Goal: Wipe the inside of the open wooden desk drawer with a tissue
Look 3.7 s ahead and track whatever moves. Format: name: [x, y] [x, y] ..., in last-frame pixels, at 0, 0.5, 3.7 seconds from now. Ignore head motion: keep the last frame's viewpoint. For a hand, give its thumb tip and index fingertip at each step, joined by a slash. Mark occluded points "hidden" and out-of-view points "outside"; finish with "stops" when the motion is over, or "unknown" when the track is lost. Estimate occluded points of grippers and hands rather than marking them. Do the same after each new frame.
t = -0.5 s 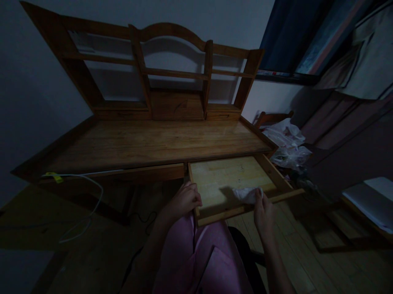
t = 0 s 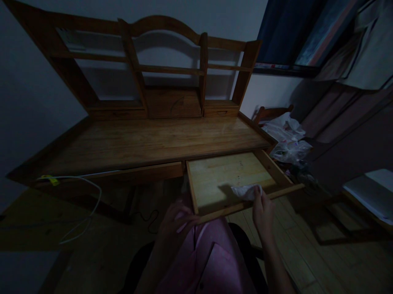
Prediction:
white tissue: [246, 192] [245, 192] [181, 179]
left hand: [195, 220]/[197, 219] [198, 232]/[203, 230] [178, 188]/[181, 175]
right hand: [257, 190]/[250, 193] [256, 191]/[249, 192] [231, 181]/[227, 185]

